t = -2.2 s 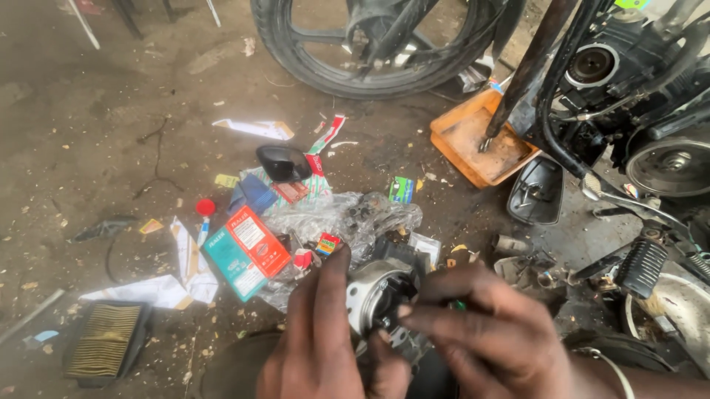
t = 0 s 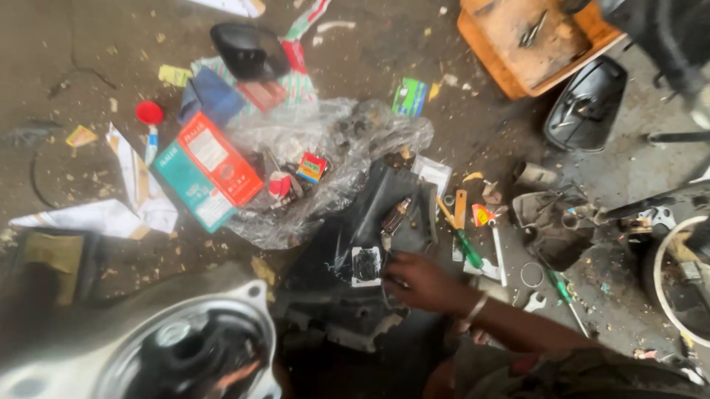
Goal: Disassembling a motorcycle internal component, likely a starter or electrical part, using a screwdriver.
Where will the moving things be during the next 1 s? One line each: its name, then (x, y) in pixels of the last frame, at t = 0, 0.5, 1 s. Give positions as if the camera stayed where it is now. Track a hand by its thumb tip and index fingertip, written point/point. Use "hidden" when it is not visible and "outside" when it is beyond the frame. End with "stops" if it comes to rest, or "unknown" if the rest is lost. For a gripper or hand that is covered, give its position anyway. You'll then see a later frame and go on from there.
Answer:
right hand: (390, 288)/(384, 277) (370, 267)/(368, 255) (366, 269)/(357, 257)

